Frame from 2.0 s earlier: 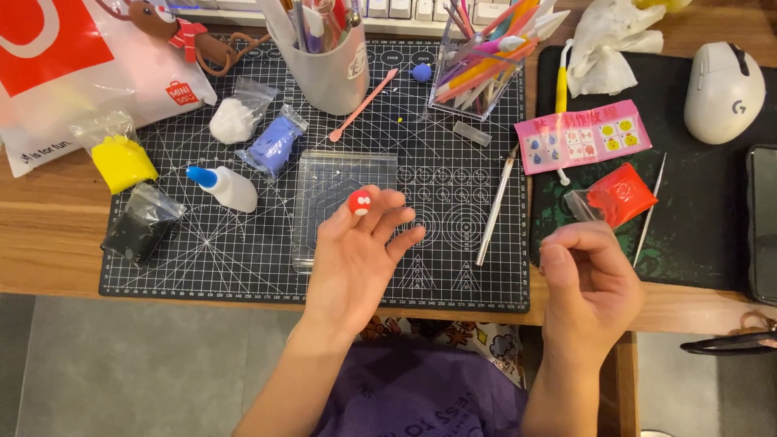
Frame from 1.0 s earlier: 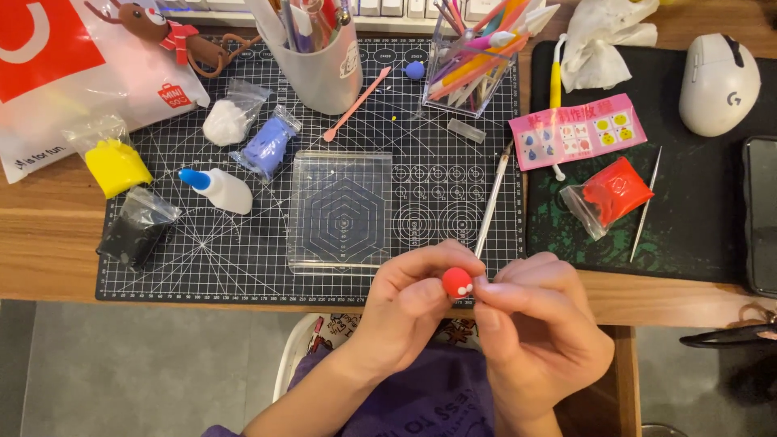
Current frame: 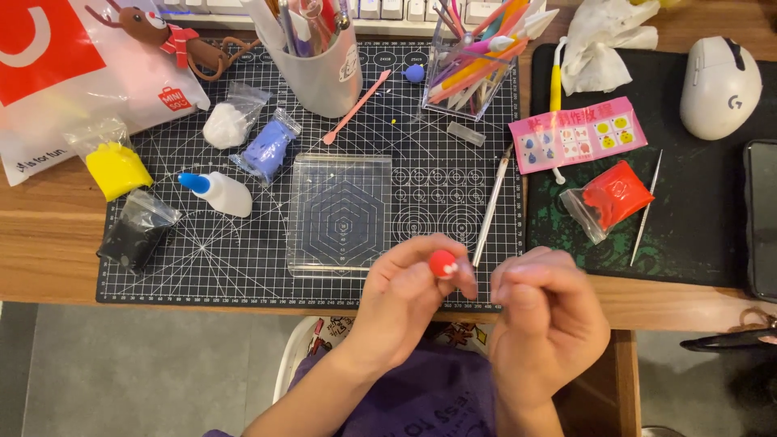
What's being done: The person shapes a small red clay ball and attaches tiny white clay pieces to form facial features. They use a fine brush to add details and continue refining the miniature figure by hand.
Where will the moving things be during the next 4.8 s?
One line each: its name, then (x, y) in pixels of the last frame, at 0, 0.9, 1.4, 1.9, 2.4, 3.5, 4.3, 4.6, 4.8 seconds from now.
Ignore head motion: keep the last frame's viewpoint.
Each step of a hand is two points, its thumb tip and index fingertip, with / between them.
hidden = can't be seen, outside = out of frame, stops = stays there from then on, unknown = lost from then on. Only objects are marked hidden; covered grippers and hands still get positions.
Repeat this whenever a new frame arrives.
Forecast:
small red clay ball with white features: (443, 263) (393, 229) (358, 202) stops
left hand: (438, 266)/(462, 254) (393, 249)/(399, 214) (358, 213)/(361, 196) (362, 215)/(361, 193) (361, 224)/(359, 200) (452, 323)/(450, 328) (465, 326)/(464, 309) (461, 328)/(468, 312) (452, 329)/(469, 319)
right hand: (520, 273)/(513, 280) (518, 247)/(518, 252) (544, 238)/(538, 244) (546, 243)/(533, 259) (507, 255)/(511, 264) (467, 336)/(471, 328) (492, 331)/(480, 320) (480, 331)/(481, 322) (476, 333)/(476, 325)

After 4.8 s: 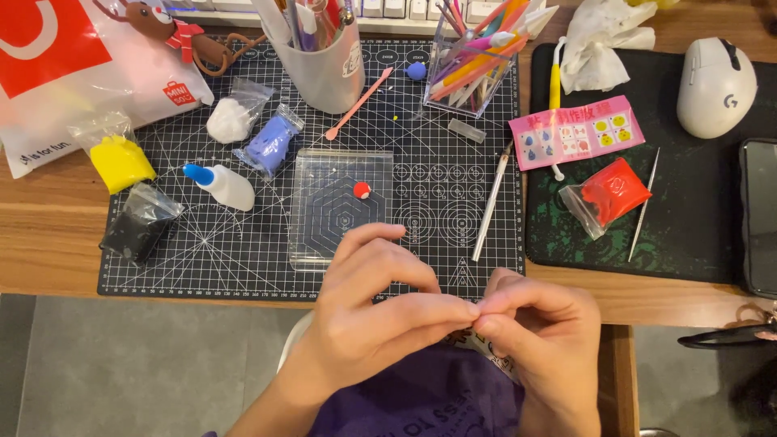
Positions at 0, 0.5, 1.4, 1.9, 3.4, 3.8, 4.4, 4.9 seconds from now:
left hand: (455, 315)/(472, 306) (456, 302)/(450, 308) (468, 305)/(471, 292) (462, 293)/(467, 284) (457, 292)/(461, 289) (438, 274)/(445, 281) (424, 237)/(446, 235) (439, 236)/(451, 235)
right hand: (478, 322)/(478, 315) (470, 319)/(470, 317) (488, 309)/(484, 301) (476, 297)/(479, 295) (487, 304)/(478, 291) (483, 291)/(483, 285) (481, 244)/(463, 238) (493, 238)/(477, 240)

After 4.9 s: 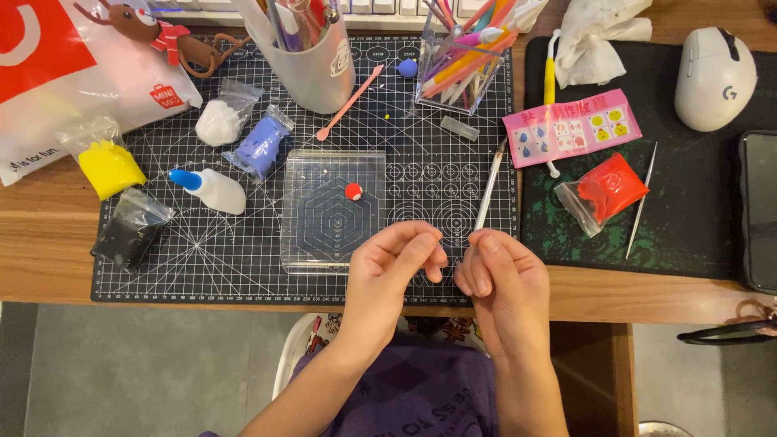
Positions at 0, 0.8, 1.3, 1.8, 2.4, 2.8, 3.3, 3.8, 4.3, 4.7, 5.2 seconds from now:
left hand: (429, 237)/(441, 235) (427, 249)/(446, 250) (423, 252)/(430, 251) (427, 269)/(430, 264) (429, 241)/(435, 250) (431, 243)/(445, 258) (428, 249)/(440, 244) (429, 246)/(445, 244) (420, 248)/(436, 228) (373, 240)/(361, 203) (362, 220)/(338, 172)
right hand: (485, 238)/(469, 240) (478, 246)/(468, 244) (479, 245)/(467, 247) (486, 247)/(478, 246) (490, 243)/(484, 247) (487, 247)/(476, 253) (478, 258)/(467, 256) (480, 245)/(467, 245) (488, 234)/(467, 231) (476, 242)/(466, 243) (501, 245)/(496, 249)

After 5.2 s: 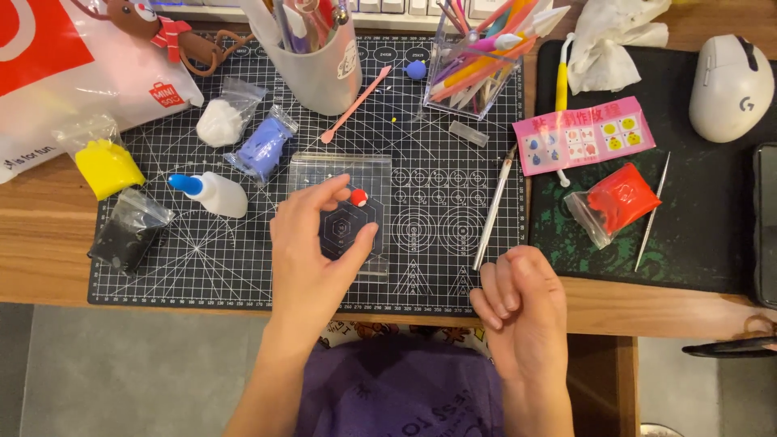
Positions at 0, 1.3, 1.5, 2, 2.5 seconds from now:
small red clay ball with white features: (358, 198) (476, 294) (481, 302) (503, 319) (516, 329)
left hand: (371, 230)/(347, 181) (472, 304)/(445, 241) (479, 312)/(451, 248) (495, 371)/(492, 297) (507, 388)/(507, 318)
right hand: (514, 260)/(510, 264) (487, 319)/(506, 318) (490, 322)/(509, 325) (519, 340)/(549, 341) (532, 344)/(564, 345)

